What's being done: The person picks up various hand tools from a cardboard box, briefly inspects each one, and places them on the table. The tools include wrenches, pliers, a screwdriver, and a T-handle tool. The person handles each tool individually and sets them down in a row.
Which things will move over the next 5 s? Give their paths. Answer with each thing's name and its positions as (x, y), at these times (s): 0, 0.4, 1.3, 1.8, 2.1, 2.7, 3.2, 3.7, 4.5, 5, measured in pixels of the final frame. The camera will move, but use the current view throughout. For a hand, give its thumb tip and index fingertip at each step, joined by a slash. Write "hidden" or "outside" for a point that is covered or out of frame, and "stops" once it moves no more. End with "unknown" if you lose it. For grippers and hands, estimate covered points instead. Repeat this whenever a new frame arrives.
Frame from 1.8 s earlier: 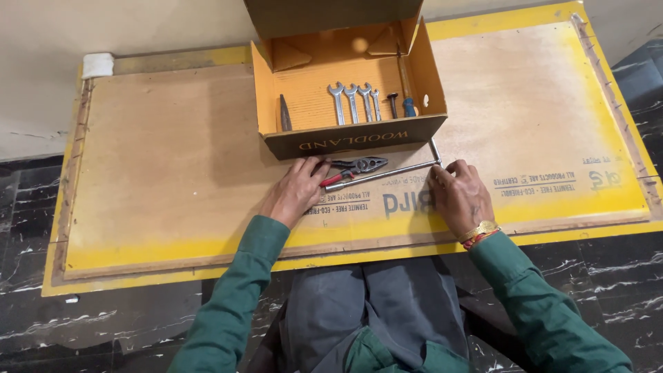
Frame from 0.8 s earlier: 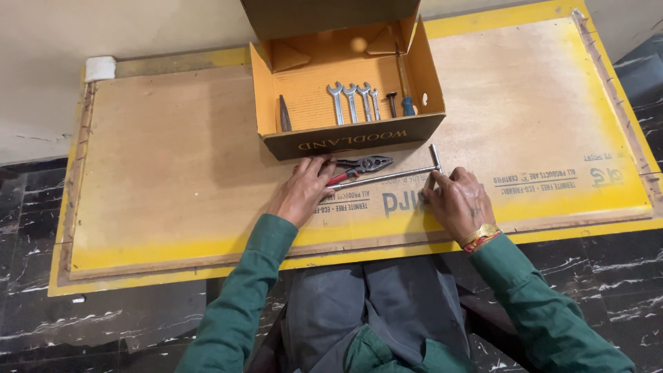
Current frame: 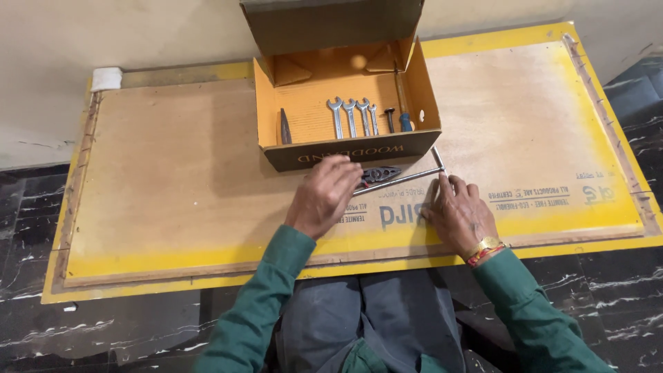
largest silver open-end wrench: (337, 120) (337, 120) (336, 112) (354, 152) (361, 201) (375, 206) (370, 203) (368, 208) (370, 209) (371, 222)
left hand: (352, 185)/(357, 172) (332, 114)/(333, 100) (336, 94)/(326, 93) (316, 139)/(312, 129) (330, 193)/(327, 182) (353, 228)/(338, 190) (342, 221)/(327, 192) (336, 218)/(330, 192) (333, 218)/(344, 220) (332, 216)/(338, 243)
right hand: (425, 212)/(445, 171) (418, 221)/(448, 169) (420, 221)/(446, 168) (406, 202)/(419, 158) (412, 201)/(404, 190) (424, 194)/(415, 188) (423, 196)/(416, 180) (411, 218)/(406, 187) (413, 202)/(406, 203) (405, 210)/(405, 223)

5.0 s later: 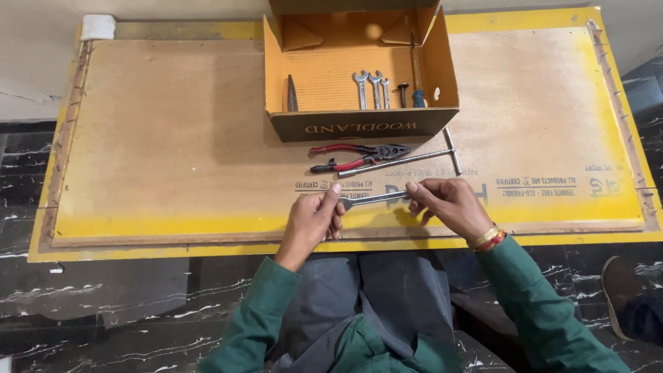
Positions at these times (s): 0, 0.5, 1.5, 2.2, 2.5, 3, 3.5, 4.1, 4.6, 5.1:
largest silver open-end wrench: (376, 197) (391, 187) (393, 173) stops
large silver open-end wrench: (362, 91) (362, 91) (362, 91) (362, 91) (362, 91) (362, 91) (358, 95) (363, 67) (357, 180) (376, 180)
left hand: (336, 188)/(339, 217) (341, 196)/(355, 195) (369, 220)/(354, 178) (358, 173)/(359, 146) (359, 103)/(359, 87) (351, 90)/(358, 71) (361, 79)/(344, 71) (332, 50)/(328, 33) (322, 175)/(322, 163) (349, 193)/(340, 166)
right hand: (411, 187)/(408, 201) (423, 180)/(420, 193) (415, 178)/(409, 170) (376, 212)/(392, 204) (374, 217)/(390, 206) (376, 218)/(390, 205) (375, 218)/(390, 205) (377, 215)/(389, 206) (401, 183)/(396, 169) (417, 174)/(410, 168)

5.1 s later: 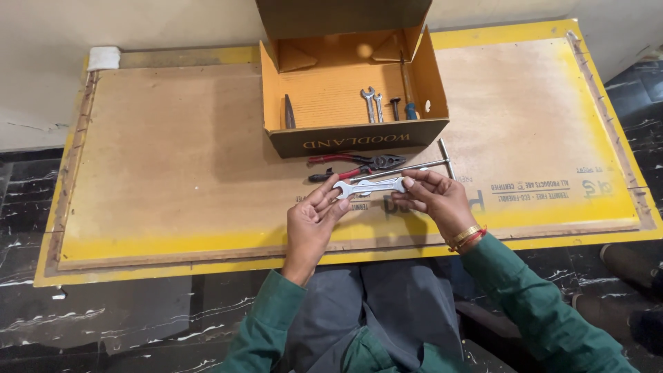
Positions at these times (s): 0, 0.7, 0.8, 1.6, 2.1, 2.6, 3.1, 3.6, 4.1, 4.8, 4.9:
large silver open-end wrench: (371, 188) (368, 185) (367, 185) (366, 182) (363, 184) (369, 192) (367, 194) (325, 194) stops
left hand: (346, 202)/(336, 176) (338, 203)/(329, 179) (338, 203)/(328, 180) (338, 201)/(331, 180) (337, 204)/(332, 182) (332, 203)/(330, 186) (320, 198)/(340, 201) (297, 199)/(299, 193) (309, 207)/(290, 183) (354, 231)/(343, 188) (352, 231)/(342, 189)
right hand: (411, 181)/(404, 175) (413, 177)/(405, 167) (412, 179)/(405, 167) (414, 179)/(408, 163) (406, 188)/(401, 168) (409, 185)/(401, 171) (406, 191)/(396, 174) (405, 188)/(397, 174) (401, 193)/(394, 185) (402, 192)/(397, 172) (402, 194)/(397, 175)

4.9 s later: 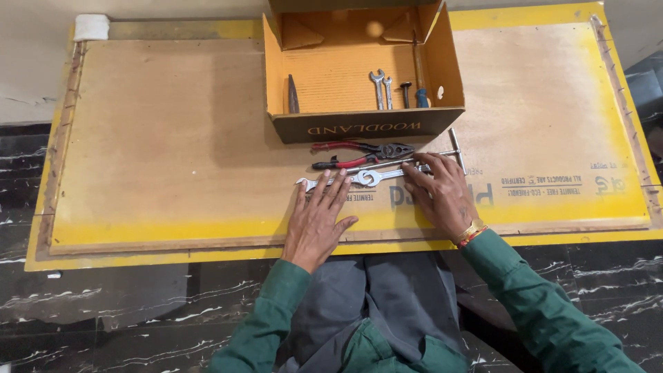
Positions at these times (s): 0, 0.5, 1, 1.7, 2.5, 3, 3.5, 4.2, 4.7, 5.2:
medium silver open-end wrench: (378, 90) (378, 90) (378, 90) (378, 90) (375, 102) (378, 82) (347, 174) (365, 181) (368, 182) (374, 189)
left hand: (357, 221)/(348, 178) (357, 220)/(347, 178) (356, 209)/(345, 177) (374, 129)/(377, 112) (369, 96)/(373, 89) (378, 57)/(369, 53) (321, 165)/(314, 162) (325, 183)/(336, 169) (329, 187)/(336, 173) (339, 197)/(348, 187)
right hand: (410, 186)/(406, 166) (415, 185)/(403, 172) (409, 183)/(408, 170) (397, 206)/(388, 186) (395, 209)/(389, 190) (393, 207)/(388, 190) (393, 196)/(396, 161) (404, 185)/(397, 168) (417, 181)/(410, 165) (413, 190)/(406, 164)

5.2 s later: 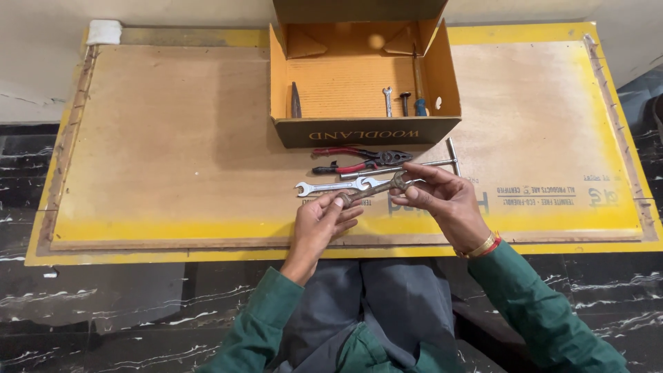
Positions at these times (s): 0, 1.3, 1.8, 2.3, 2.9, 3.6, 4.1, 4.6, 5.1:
medium silver open-end wrench: (373, 191) (371, 190) (369, 187) (374, 204) (398, 188) stops
left hand: (338, 199)/(348, 190) (338, 190)/(346, 181) (328, 192)/(336, 181) (350, 216)/(345, 197) (344, 202)/(337, 179) (372, 187)/(371, 165) (383, 91)/(383, 75) (379, 103)/(386, 93) (380, 100)/(384, 91)
right hand: (410, 191)/(404, 167) (408, 192)/(400, 180) (416, 187)/(408, 173) (411, 199)/(405, 191) (433, 173)/(430, 167) (403, 193)/(405, 181) (401, 196)/(403, 176) (389, 206)/(406, 172) (389, 206)/(404, 173)

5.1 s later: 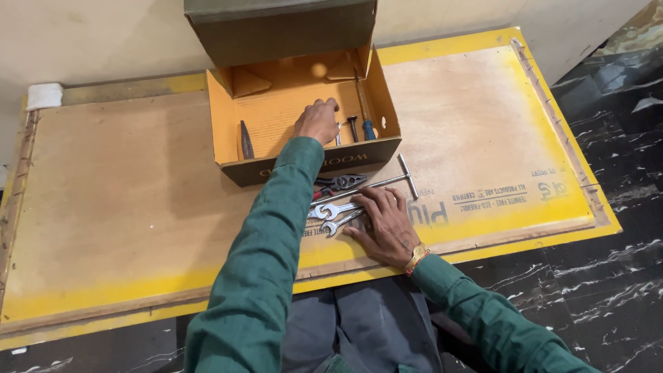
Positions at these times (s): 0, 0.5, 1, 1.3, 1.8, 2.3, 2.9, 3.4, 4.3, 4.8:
small silver open-end wrench: (338, 132) (339, 132) (337, 134) (334, 133) (330, 130) (323, 187) (336, 199) (339, 207) (328, 216) (323, 209)
left hand: (331, 126)/(335, 116) (335, 129)/(335, 124) (331, 126)/(337, 121) (327, 128)/(329, 128) (339, 118)/(334, 118) (292, 183)/(307, 174) (311, 208)/(316, 190) (319, 222)/(318, 203) (302, 227)/(305, 219) (290, 220)/(295, 211)
right hand: (346, 232)/(357, 197) (346, 232)/(357, 197) (346, 232)/(355, 198) (346, 230)/(355, 198) (345, 231)/(355, 199) (362, 202)/(360, 183) (366, 200)/(361, 183) (364, 204)/(359, 189) (356, 222)/(352, 199) (365, 208)/(359, 202)

